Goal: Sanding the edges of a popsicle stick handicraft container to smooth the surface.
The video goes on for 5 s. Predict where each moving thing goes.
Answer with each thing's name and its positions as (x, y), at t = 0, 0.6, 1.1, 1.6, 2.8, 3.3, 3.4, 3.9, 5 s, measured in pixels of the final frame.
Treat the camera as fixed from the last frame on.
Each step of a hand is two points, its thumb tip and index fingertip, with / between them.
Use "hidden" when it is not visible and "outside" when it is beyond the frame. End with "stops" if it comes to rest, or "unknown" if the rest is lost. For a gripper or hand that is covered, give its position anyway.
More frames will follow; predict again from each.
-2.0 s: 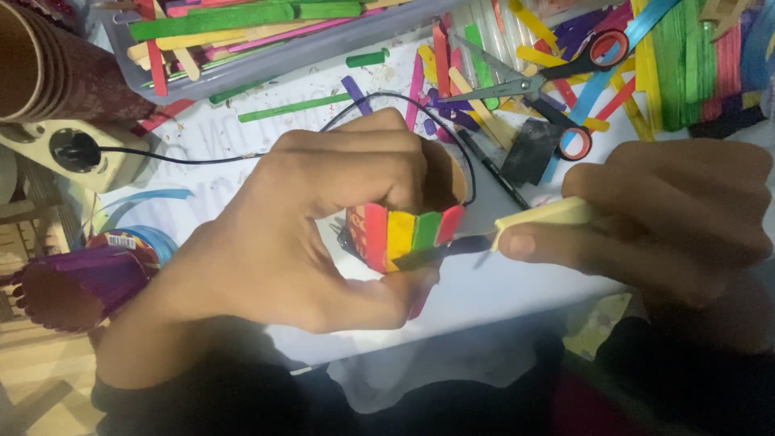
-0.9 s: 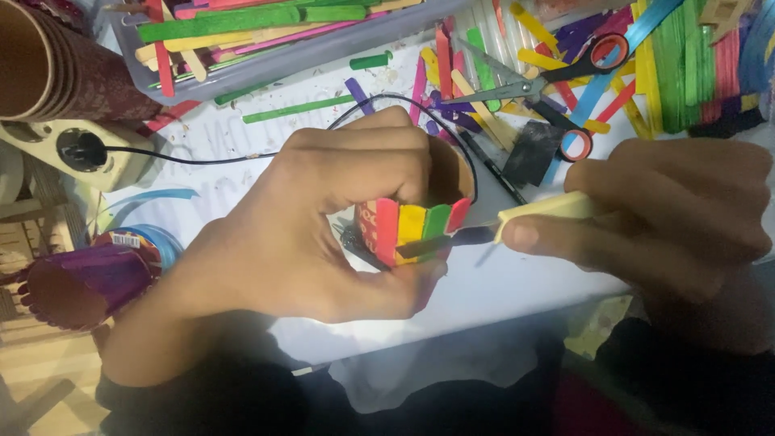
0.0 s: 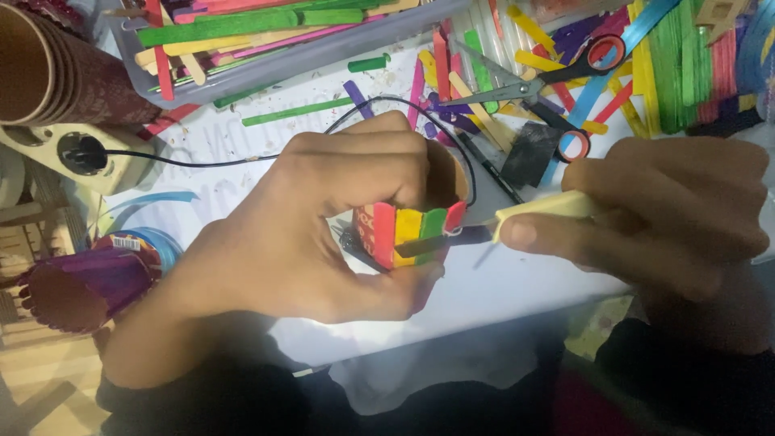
paper cup with colored popsicle sticks: (409, 214) (406, 210) (411, 207) (414, 203) (409, 203) (396, 192) (392, 174) (446, 177) (446, 174)
cream utility knife: (533, 211) (542, 202) (537, 201) (532, 200) (533, 194) (615, 92) (594, 78) (517, 147) (531, 128)
left hand: (437, 273)/(389, 245) (436, 271)/(385, 244) (442, 260)/(397, 242) (440, 256)/(385, 233) (437, 256)/(394, 239) (443, 219)/(403, 213) (439, 191)/(420, 201) (477, 217)/(468, 190) (449, 195)/(464, 174)
right hand: (554, 220)/(505, 229) (542, 215)/(511, 217) (540, 207)/(502, 213) (541, 212)/(496, 215) (537, 205)/(493, 204) (610, 110)/(599, 71) (589, 113)/(572, 78) (466, 214)/(470, 156) (489, 171)/(500, 124)

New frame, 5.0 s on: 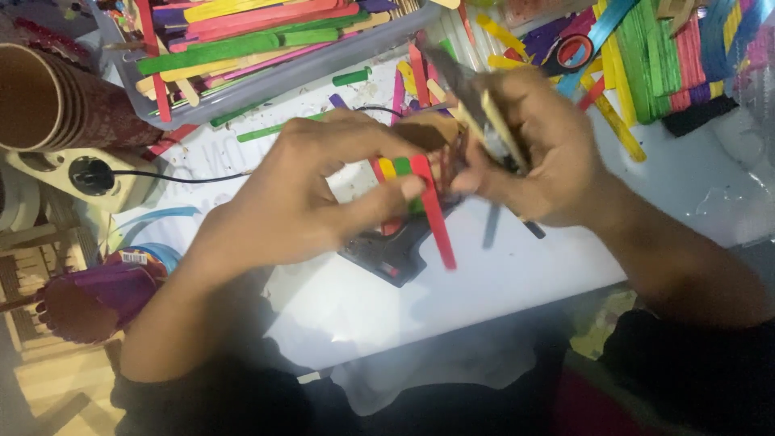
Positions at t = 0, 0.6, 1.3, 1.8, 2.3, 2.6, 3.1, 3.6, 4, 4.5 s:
paper cup with colored popsicle sticks: (418, 170) (281, 48) (303, 57) (337, 67) (382, 135) (367, 154) (385, 176) (387, 190) (376, 185) (376, 194)
cream utility knife: (490, 121) (500, 97) (491, 93) stops
dark sandpaper piece: (508, 150) (508, 150) (508, 150) (505, 169) (408, 164) (386, 185) (410, 206) (615, 11) (411, 224) outside
left hand: (417, 187)/(431, 167) (272, 91)/(244, 44) (280, 100)/(267, 35) (328, 114)/(307, 50) (385, 174)/(401, 135) (380, 194)/(406, 157) (402, 222)/(420, 184) (398, 237)/(418, 200) (392, 235)/(408, 198) (391, 248)/(401, 202)
right hand: (461, 166)/(466, 120) (506, 121)/(487, 75) unknown

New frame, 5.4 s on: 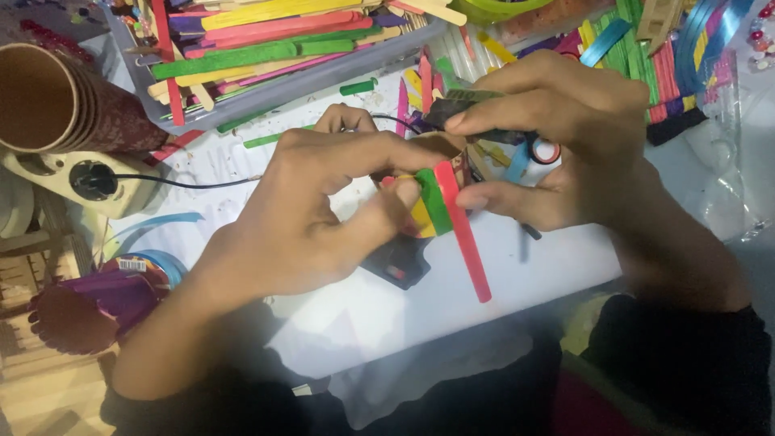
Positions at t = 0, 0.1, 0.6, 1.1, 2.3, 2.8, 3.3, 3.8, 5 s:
paper cup with colored popsicle sticks: (430, 188) (431, 185) (427, 149) (412, 189) (386, 205) (387, 215) (384, 223) (396, 177) (386, 101)
dark sandpaper piece: (470, 115) (473, 115) (452, 154) (451, 201) (446, 196) (441, 227) (451, 166) (461, 111) (493, 81)
left hand: (410, 182)/(453, 179) (414, 186)/(452, 179) (434, 185)/(446, 166) (401, 198)/(439, 167) (375, 221)/(424, 206) (376, 220)/(419, 205) (372, 222)/(415, 209) (377, 189)/(412, 141) (384, 112)/(372, 27)
right hand: (456, 209)/(461, 124) (459, 209)/(463, 125) (461, 172)/(467, 156) (459, 205)/(453, 221) (411, 230)/(403, 247) (450, 211)/(432, 233) (424, 201)/(439, 191) (500, 84)/(468, 69) (498, 75)/(524, 20)

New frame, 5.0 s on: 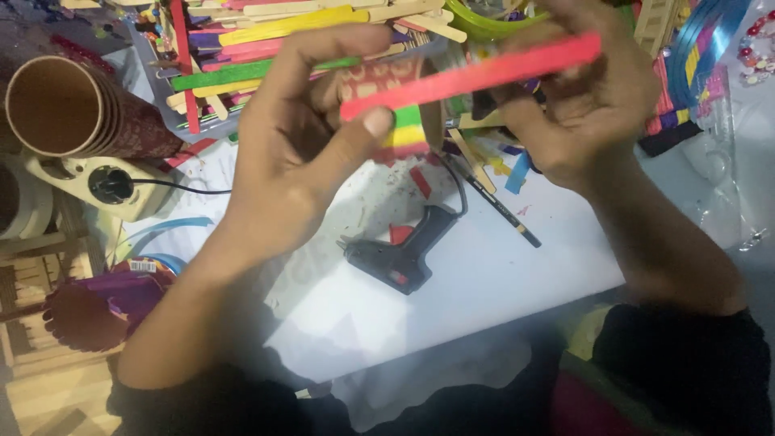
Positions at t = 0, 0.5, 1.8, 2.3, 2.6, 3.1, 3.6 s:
paper cup with colored popsicle sticks: (390, 109) (421, 106) (361, 97) (405, 108) (385, 100) (377, 81) (369, 75)
cream utility knife: hidden hidden hidden (493, 103) (499, 104) (525, 91) (511, 59)
dark sandpaper piece: (487, 91) (477, 134) (478, 149) (462, 163) stops
left hand: (388, 118)/(378, 43) (441, 153)/(419, 61) (349, 88)/(346, 60) (414, 165)/(409, 88) (420, 143)/(397, 93) (378, 99)/(377, 81) (326, 68)/(328, 36)
right hand: (495, 86)/(519, 36) (497, 118)/(477, 118) (476, 148)/(454, 122) (508, 107)/(499, 80) (512, 138)/(511, 89) (535, 112)/(528, 87) (528, 126)/(509, 76)

